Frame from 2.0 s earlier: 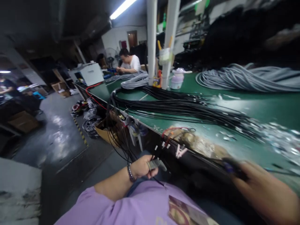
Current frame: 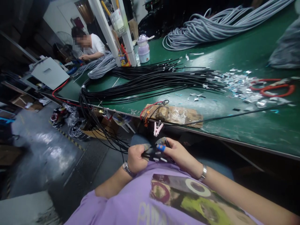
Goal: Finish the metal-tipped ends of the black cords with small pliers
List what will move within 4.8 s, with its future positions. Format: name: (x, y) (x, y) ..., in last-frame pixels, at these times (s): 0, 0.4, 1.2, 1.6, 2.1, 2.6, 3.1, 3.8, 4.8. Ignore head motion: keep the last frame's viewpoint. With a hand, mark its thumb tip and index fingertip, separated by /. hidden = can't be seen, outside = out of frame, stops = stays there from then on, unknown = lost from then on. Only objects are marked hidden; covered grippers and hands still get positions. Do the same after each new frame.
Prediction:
bunch of black metal-tipped cords: (148, 154) (151, 159) (151, 157) (142, 144) (132, 146) (146, 152) (139, 147) (142, 149) (138, 144)
small dark pliers: (167, 144) (171, 153) (170, 146) hidden hidden hidden (164, 142) hidden hidden
left hand: (153, 153)/(150, 153) (151, 154)/(149, 156) (149, 153)/(148, 153) (147, 145)/(145, 148) (142, 145)/(140, 152) (153, 152)/(150, 152) (150, 148)/(145, 152) (154, 152)/(151, 155) (149, 147)/(146, 151)
right hand: (155, 146)/(159, 147) (162, 141)/(160, 146) (157, 144)/(161, 147) (153, 150)/(157, 152) (148, 145)/(147, 141) (149, 145)/(154, 146) (153, 143)/(156, 143) (155, 146)/(162, 148) (155, 145)/(156, 142)

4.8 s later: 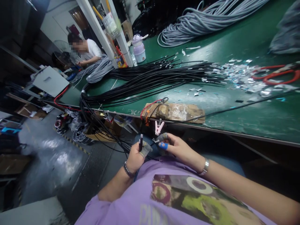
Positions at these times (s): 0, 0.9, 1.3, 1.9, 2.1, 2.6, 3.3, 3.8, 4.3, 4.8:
bunch of black metal-tipped cords: (141, 145) (140, 146) (139, 143) (145, 149) (144, 147) (138, 143) (143, 147) (147, 153) (137, 141) (143, 145)
left hand: (151, 147)/(149, 151) (152, 149)/(148, 155) (151, 145)/(146, 153) (159, 158)/(149, 159) (156, 154)/(148, 158) (150, 147)/(145, 153) (158, 151)/(151, 152) (160, 160)/(153, 160) (148, 149)/(143, 150) (155, 152)/(148, 156)
right hand: (157, 144)/(158, 141) (157, 149)/(160, 147) (160, 147)/(159, 141) (156, 151)/(158, 148) (155, 148)/(158, 145) (157, 146)/(157, 140) (157, 144)/(159, 139) (161, 149)/(158, 146) (152, 152)/(146, 140) (155, 148)/(155, 147)

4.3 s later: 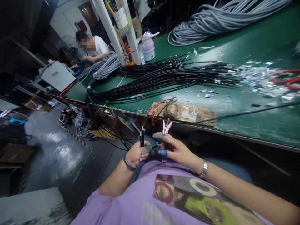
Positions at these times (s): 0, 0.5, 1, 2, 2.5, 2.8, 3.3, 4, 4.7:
bunch of black metal-tipped cords: (142, 139) (148, 144) (142, 140) (147, 142) (148, 143) (142, 131) (143, 130) (153, 146) (148, 131)
left hand: (154, 148)/(148, 148) (161, 151)/(152, 155) (154, 149)/(148, 150) (159, 153)/(157, 154) (158, 156)/(157, 153) (152, 136)/(155, 137) (152, 135)/(155, 138) (159, 158)/(157, 156) (157, 135)/(159, 137)
right hand: (158, 151)/(152, 139) (160, 147)/(160, 147) (161, 152)/(156, 144) (166, 147)/(169, 152) (161, 141)/(171, 146) (169, 123)/(166, 136) (167, 132)/(168, 143) (164, 158)/(171, 161) (168, 121)/(165, 133)

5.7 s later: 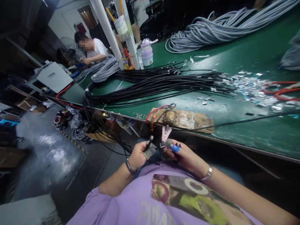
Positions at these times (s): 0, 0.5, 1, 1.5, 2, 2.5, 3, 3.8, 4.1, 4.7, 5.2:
bunch of black metal-tipped cords: (148, 146) (147, 149) (143, 143) (143, 145) (145, 147) (144, 141) (148, 135) (147, 146) (150, 149) (146, 144) (136, 131)
small dark pliers: (172, 149) (173, 150) (171, 149) (172, 154) (174, 149) (176, 145) (172, 140) (173, 157) (172, 150) (171, 152) (171, 153)
left hand: (160, 151)/(155, 153) (160, 156)/(154, 157) (154, 150)/(149, 154) (152, 155)/(148, 156) (153, 158)/(149, 159) (154, 151)/(154, 151) (157, 142)/(156, 144) (156, 152)/(151, 155) (158, 155)/(153, 158) (153, 152)/(151, 156) (150, 133)/(147, 135)
right hand: (170, 143)/(166, 149) (160, 154)/(163, 153) (158, 153)/(160, 151) (162, 155)/(158, 153) (164, 160)/(157, 164) (169, 135)/(169, 147) (166, 128)/(167, 138) (163, 149)/(163, 151) (160, 150)/(160, 150) (156, 154)/(158, 155) (163, 156)/(157, 152)

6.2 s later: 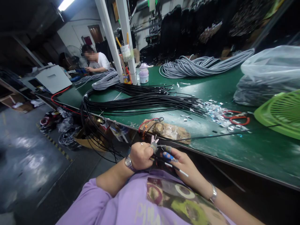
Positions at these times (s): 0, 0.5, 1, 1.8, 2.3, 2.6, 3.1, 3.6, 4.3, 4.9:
bunch of black metal-tipped cords: (156, 159) (155, 159) (154, 155) (136, 140) (136, 145) (135, 147) (136, 145) (145, 134) (172, 129) (170, 109)
small dark pliers: hidden hidden hidden (164, 148) (161, 147) (160, 147) (158, 150) (178, 132) (192, 115) (189, 114)
left hand: (152, 153)/(155, 151) (151, 153)/(153, 151) (150, 152)/(154, 149) (147, 146)/(143, 151) (149, 151)/(141, 149) (147, 151)/(139, 153) (147, 155)/(142, 157) (150, 136)/(148, 137) (164, 124)/(163, 125) (178, 112)/(170, 117)
right hand: (161, 153)/(155, 151) (160, 154)/(154, 152) (159, 151)/(156, 154) (152, 151)/(150, 145) (147, 155)/(148, 160) (148, 147)/(149, 144) (149, 152)/(147, 148) (166, 130)/(164, 129) (180, 113)/(184, 120) (181, 112)/(180, 115)

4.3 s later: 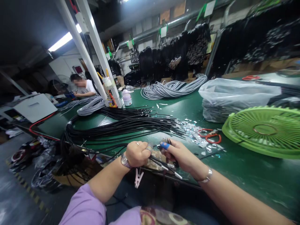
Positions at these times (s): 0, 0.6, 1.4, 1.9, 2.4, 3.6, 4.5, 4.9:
bunch of black metal-tipped cords: (155, 161) (151, 136) (151, 134) (147, 130) (154, 131) stops
small dark pliers: (169, 145) (169, 140) (170, 137) (169, 138) (171, 139) (171, 135) stops
left hand: (147, 153)/(147, 154) (157, 140)/(153, 144) (158, 139)/(152, 141) (154, 133)/(150, 137) (159, 135)/(155, 142) (162, 138)/(156, 140) stops
right hand: (157, 143)/(164, 149) (161, 139)/(161, 142) (161, 136)/(160, 139) (162, 136)/(161, 139) (166, 136)/(162, 138) (161, 132)/(163, 135) (161, 135)/(161, 132) (160, 134)/(161, 136)

